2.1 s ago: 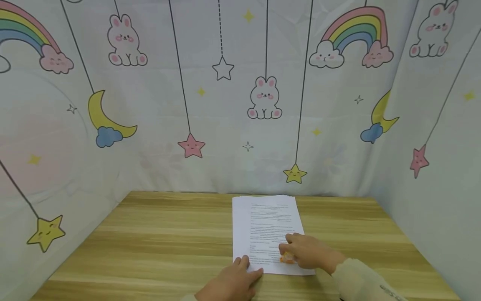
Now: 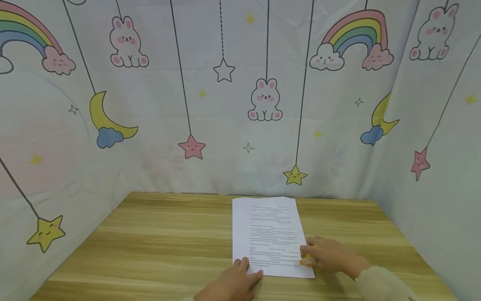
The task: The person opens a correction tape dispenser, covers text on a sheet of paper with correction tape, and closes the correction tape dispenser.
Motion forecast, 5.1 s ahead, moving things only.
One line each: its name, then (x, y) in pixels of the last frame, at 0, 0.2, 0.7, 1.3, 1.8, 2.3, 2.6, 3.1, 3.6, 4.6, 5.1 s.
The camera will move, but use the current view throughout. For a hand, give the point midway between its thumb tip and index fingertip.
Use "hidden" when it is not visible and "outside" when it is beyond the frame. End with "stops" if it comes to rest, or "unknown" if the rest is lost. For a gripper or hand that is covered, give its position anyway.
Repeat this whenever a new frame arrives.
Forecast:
orange and yellow correction tape dispenser: (308, 260) (309, 260) (315, 253) (294, 256) (276, 259) (269, 260) (269, 260) (269, 259) (270, 261) (279, 261) (284, 262)
right hand: (300, 259) (301, 257) (309, 251) (289, 253) (272, 255) (266, 254) (264, 256) (265, 255) (267, 257) (274, 257) (278, 258)

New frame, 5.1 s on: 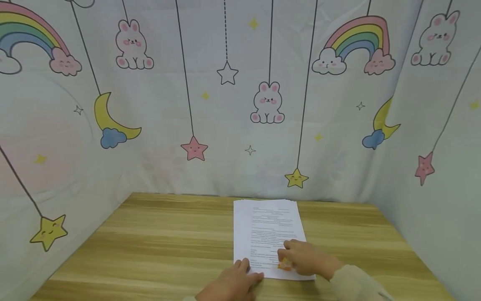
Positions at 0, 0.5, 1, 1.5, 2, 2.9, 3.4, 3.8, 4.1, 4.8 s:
orange and yellow correction tape dispenser: (286, 264) (291, 265) (294, 265) (297, 255) (289, 253) (274, 241) (273, 244) (274, 244) (275, 248) (276, 258)
left hand: (255, 284) (255, 285) (255, 284) (254, 284) (257, 264) (263, 244) (261, 244) (260, 249) (259, 248) (260, 254)
right hand: (280, 260) (287, 260) (291, 260) (294, 252) (282, 249) (267, 236) (265, 244) (268, 241) (271, 244) (271, 253)

